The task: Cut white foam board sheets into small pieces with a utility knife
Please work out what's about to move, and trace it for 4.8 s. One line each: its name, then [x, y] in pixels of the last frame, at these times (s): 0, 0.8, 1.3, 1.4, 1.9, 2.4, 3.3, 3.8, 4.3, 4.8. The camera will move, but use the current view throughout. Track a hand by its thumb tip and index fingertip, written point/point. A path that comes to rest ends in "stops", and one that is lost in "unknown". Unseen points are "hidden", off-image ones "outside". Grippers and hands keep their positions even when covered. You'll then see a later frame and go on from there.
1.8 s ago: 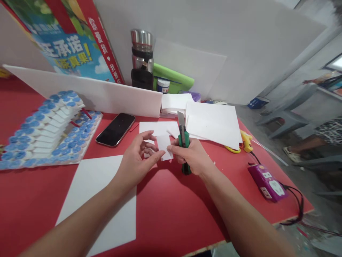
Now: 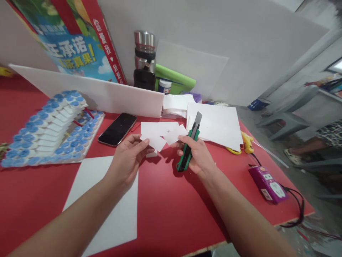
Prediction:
green and black utility knife: [190, 142] [182, 145] [180, 147] [179, 148] [178, 153] [177, 156] [180, 147] stops
small white foam board piece: [154, 141] [158, 146] [156, 146] [157, 146] [159, 150] [159, 155] [161, 149] [160, 150] [157, 150] [161, 154]
left hand: [153, 140]/[144, 138] [158, 143]/[156, 132] [157, 142]/[157, 135] [158, 143]/[156, 133] [156, 141]/[157, 134] [154, 141]/[156, 138] [161, 148]/[157, 132] [158, 146]/[158, 143] [158, 143]/[156, 141] [164, 147]/[158, 147]
right hand: [177, 135]/[183, 140] [164, 149]/[170, 150] [162, 149]/[166, 150] [161, 150]/[169, 150] [162, 153]/[174, 157] [162, 155]/[171, 160] [164, 151]/[172, 155] [163, 151]/[170, 158] [164, 160]/[170, 156] [162, 152]/[171, 154]

